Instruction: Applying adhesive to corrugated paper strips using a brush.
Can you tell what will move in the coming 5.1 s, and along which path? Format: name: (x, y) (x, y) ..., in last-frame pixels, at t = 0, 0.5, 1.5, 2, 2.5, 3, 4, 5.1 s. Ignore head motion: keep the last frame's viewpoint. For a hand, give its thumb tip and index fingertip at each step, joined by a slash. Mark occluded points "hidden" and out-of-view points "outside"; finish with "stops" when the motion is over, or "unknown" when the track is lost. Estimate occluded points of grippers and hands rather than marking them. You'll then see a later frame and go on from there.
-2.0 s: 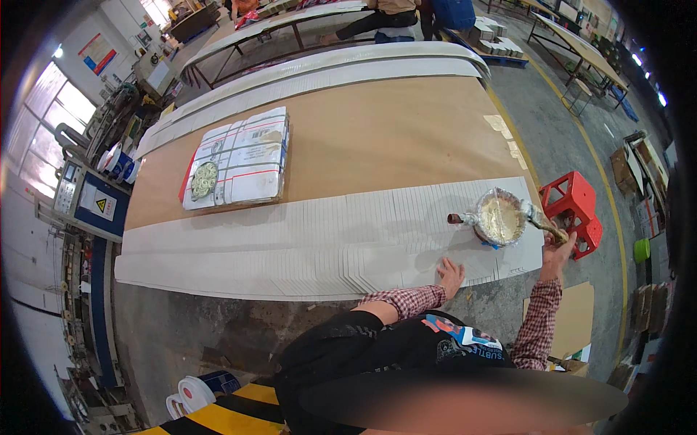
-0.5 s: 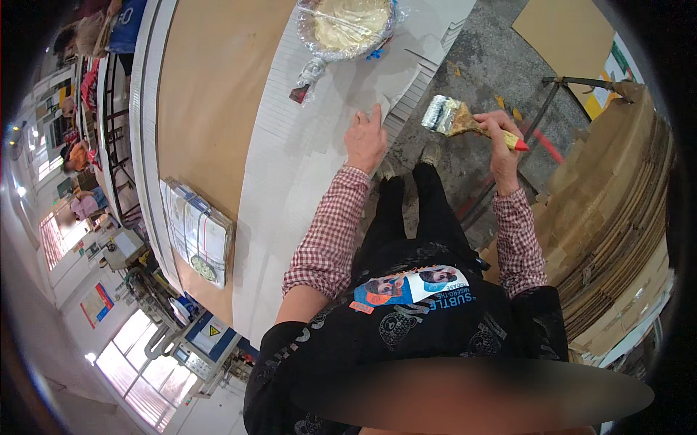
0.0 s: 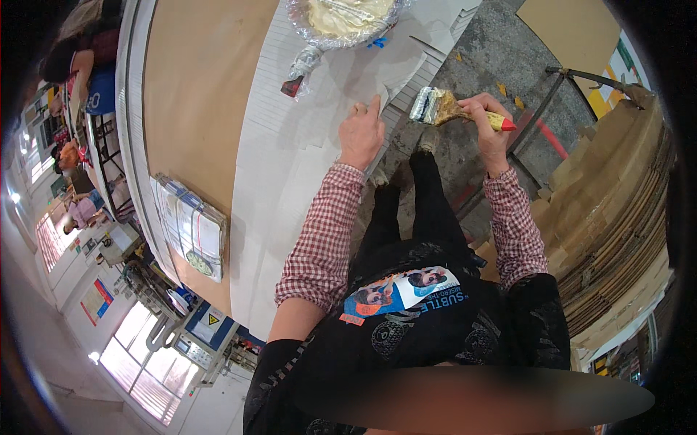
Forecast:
paintbrush with yellow, red-tipped handle: (460, 111) (467, 111) (478, 102) (463, 101) (462, 106) (455, 124) (469, 102) (480, 56)
left hand: (379, 123)/(375, 97) (393, 119)/(391, 97) (391, 106)/(384, 83) (382, 112)/(378, 92) (382, 120)/(380, 95) (384, 119)/(381, 94) (385, 126)/(377, 99) (385, 129)/(371, 98)
right hand: (474, 102)/(467, 109) (487, 105)/(481, 111) (500, 91)/(491, 97) (483, 97)/(477, 102) (478, 100)/(471, 106) (471, 111)/(465, 121) (484, 87)/(478, 95) (498, 48)/(489, 54)

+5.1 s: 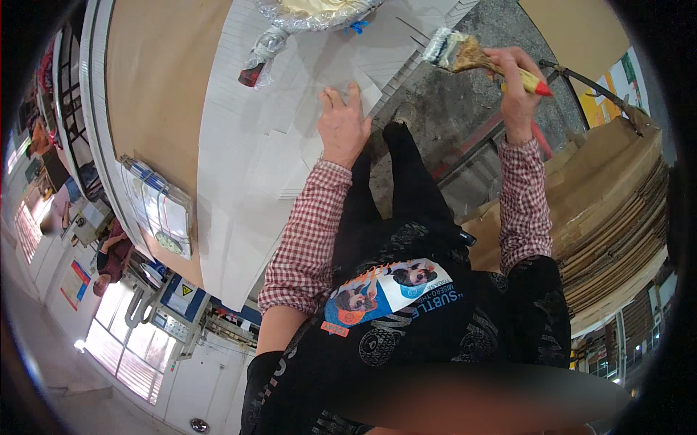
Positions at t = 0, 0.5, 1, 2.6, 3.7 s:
paintbrush with yellow, red-tipped handle: (482, 60) (474, 76) (472, 74) (444, 129) (422, 171)
left hand: (364, 115)/(352, 82) (365, 117)/(351, 83) (367, 115)/(354, 83) (338, 158)/(327, 131) (352, 151)/(330, 123)
right hand: (505, 56)/(493, 59) (498, 64)/(487, 70) (495, 68)/(483, 71) (461, 131)/(455, 129) (437, 173)/(429, 171)

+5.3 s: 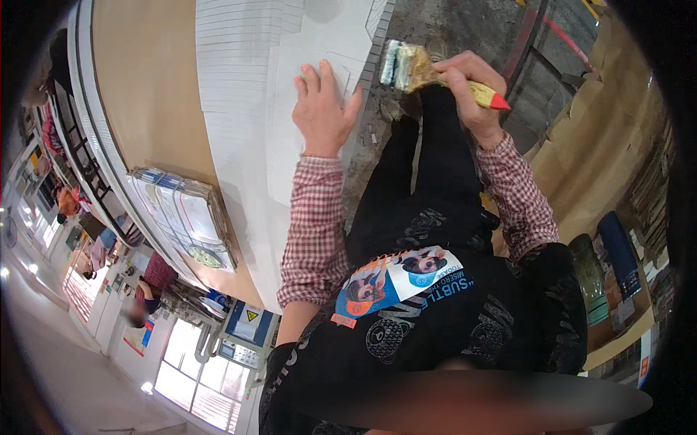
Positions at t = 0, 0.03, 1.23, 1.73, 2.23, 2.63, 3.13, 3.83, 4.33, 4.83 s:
paintbrush with yellow, red-tipped handle: (438, 76) (441, 75) (437, 66) (437, 116) (436, 113) (421, 142) (415, 165) (428, 172) (413, 192) (409, 209)
left hand: (356, 89)/(324, 63) (360, 89)/(324, 62) (343, 124)/(316, 92) (365, 121)/(322, 96) (341, 160)/(307, 132) (338, 156)/(310, 127) (352, 149)/(314, 122) (338, 187)/(308, 159) (337, 187)/(313, 157) (354, 175)/(318, 153)
right hand: (446, 71)/(443, 72) (453, 70)/(448, 73) (446, 70)/(442, 72) (449, 114)/(445, 116) (445, 114)/(443, 115) (428, 139)/(424, 138) (420, 162)/(419, 160) (434, 174)/(431, 172) (415, 192)/(414, 188) (413, 210)/(412, 204)

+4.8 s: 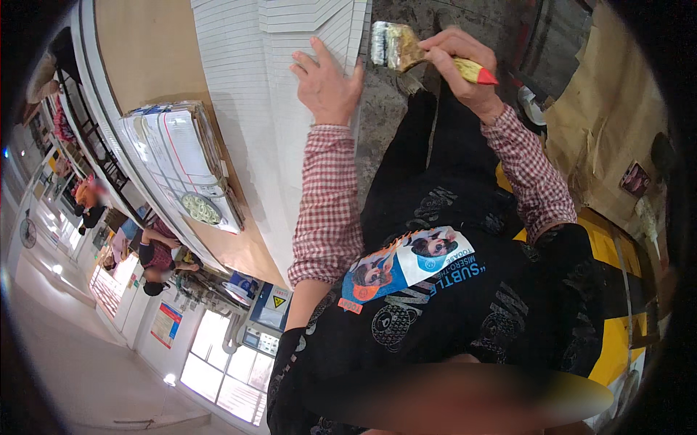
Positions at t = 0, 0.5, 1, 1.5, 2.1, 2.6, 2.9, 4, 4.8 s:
paintbrush with yellow, red-tipped handle: (429, 54) (431, 49) (412, 77) (418, 99) (415, 97) (405, 119) (396, 124) (392, 159) (402, 177)
left hand: (360, 64)/(312, 40) (348, 106)/(303, 83) (336, 104)/(305, 80) (350, 102)/(307, 80) (337, 150)/(302, 128) (336, 147)/(307, 124) (341, 142)/(309, 120) (333, 170)/(307, 145) (356, 170)/(313, 161)
right hand: (433, 53)/(431, 50) (433, 48)/(428, 49) (415, 72)/(414, 73) (421, 95)/(418, 95) (418, 100)/(416, 99) (408, 117)/(410, 117) (405, 126)/(403, 123) (392, 159)/(393, 158) (406, 179)/(404, 177)

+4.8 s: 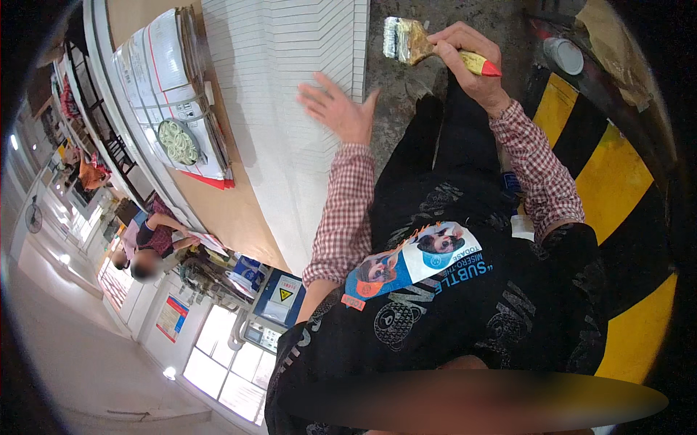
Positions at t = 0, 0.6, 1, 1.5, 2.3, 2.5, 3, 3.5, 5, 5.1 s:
paintbrush with yellow, red-tipped handle: (438, 48) (408, 55) (403, 53) (418, 85) (403, 102) (404, 103) (411, 131) (410, 143) (405, 178) (402, 166)
left hand: (374, 90)/(317, 73) (340, 104)/(310, 82) (347, 101)/(313, 79) (367, 107)/(316, 91) (338, 138)/(311, 114) (341, 137)/(314, 113) (360, 127)/(315, 108) (353, 160)/(315, 137) (359, 167)/(317, 157) (353, 171)/(314, 155)
right hand: (443, 46)/(440, 50) (409, 55)/(411, 56) (417, 48)/(412, 49) (424, 83)/(423, 84) (393, 96)/(398, 97) (424, 96)/(416, 98) (413, 130)/(414, 129) (429, 151)/(421, 146) (425, 187)/(419, 183) (404, 166)/(405, 164)

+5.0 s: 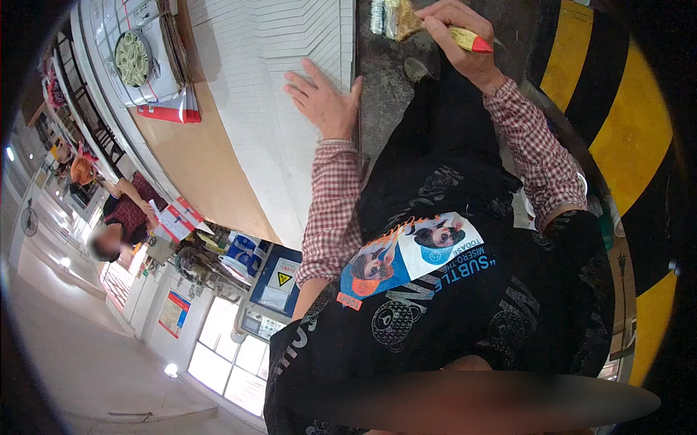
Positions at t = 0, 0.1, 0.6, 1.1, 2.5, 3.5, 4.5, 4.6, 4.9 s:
paintbrush with yellow, red-tipped handle: (429, 24) (420, 20) (406, 32) (403, 62) (401, 68) (413, 81) (480, 75) (476, 76) (432, 78)
left hand: (357, 81)/(299, 63) (349, 82)/(295, 61) (329, 83)/(298, 62) (343, 74)/(302, 52) (347, 91)/(306, 73) (348, 119)/(317, 97) (365, 116)/(315, 109) (361, 117)/(313, 108) (354, 114)/(314, 97)
right hand: (464, 33)/(452, 33) (423, 15)/(425, 19) (400, 22)/(403, 25) (425, 64)/(419, 63) (406, 64)/(405, 66) (414, 77)/(415, 79) (476, 71)/(467, 66) (482, 78)/(473, 73) (442, 75)/(439, 75)

